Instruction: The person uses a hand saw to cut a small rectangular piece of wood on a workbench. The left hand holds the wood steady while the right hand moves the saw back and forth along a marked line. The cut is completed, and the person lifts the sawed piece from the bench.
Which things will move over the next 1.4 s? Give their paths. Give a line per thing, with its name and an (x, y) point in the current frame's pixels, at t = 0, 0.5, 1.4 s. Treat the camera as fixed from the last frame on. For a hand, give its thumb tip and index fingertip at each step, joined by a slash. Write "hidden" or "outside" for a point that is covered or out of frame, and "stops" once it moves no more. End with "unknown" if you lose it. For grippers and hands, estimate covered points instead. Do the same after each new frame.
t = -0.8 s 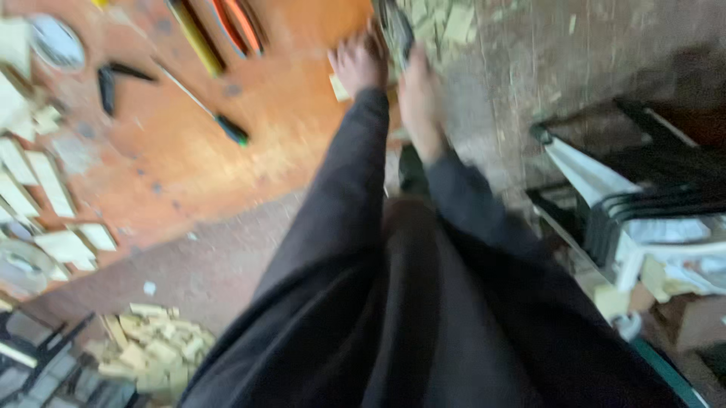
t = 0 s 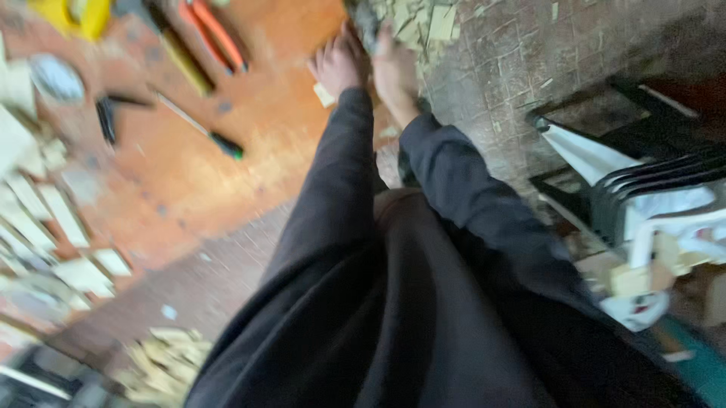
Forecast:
grey metal hacksaw: (363, 20) (366, 24) (414, 54)
left hand: (351, 31)/(352, 29) (341, 21)/(346, 49) (339, 24)/(345, 48)
right hand: (387, 57)/(389, 39) (402, 43)/(384, 80) (466, 87)/(435, 124)

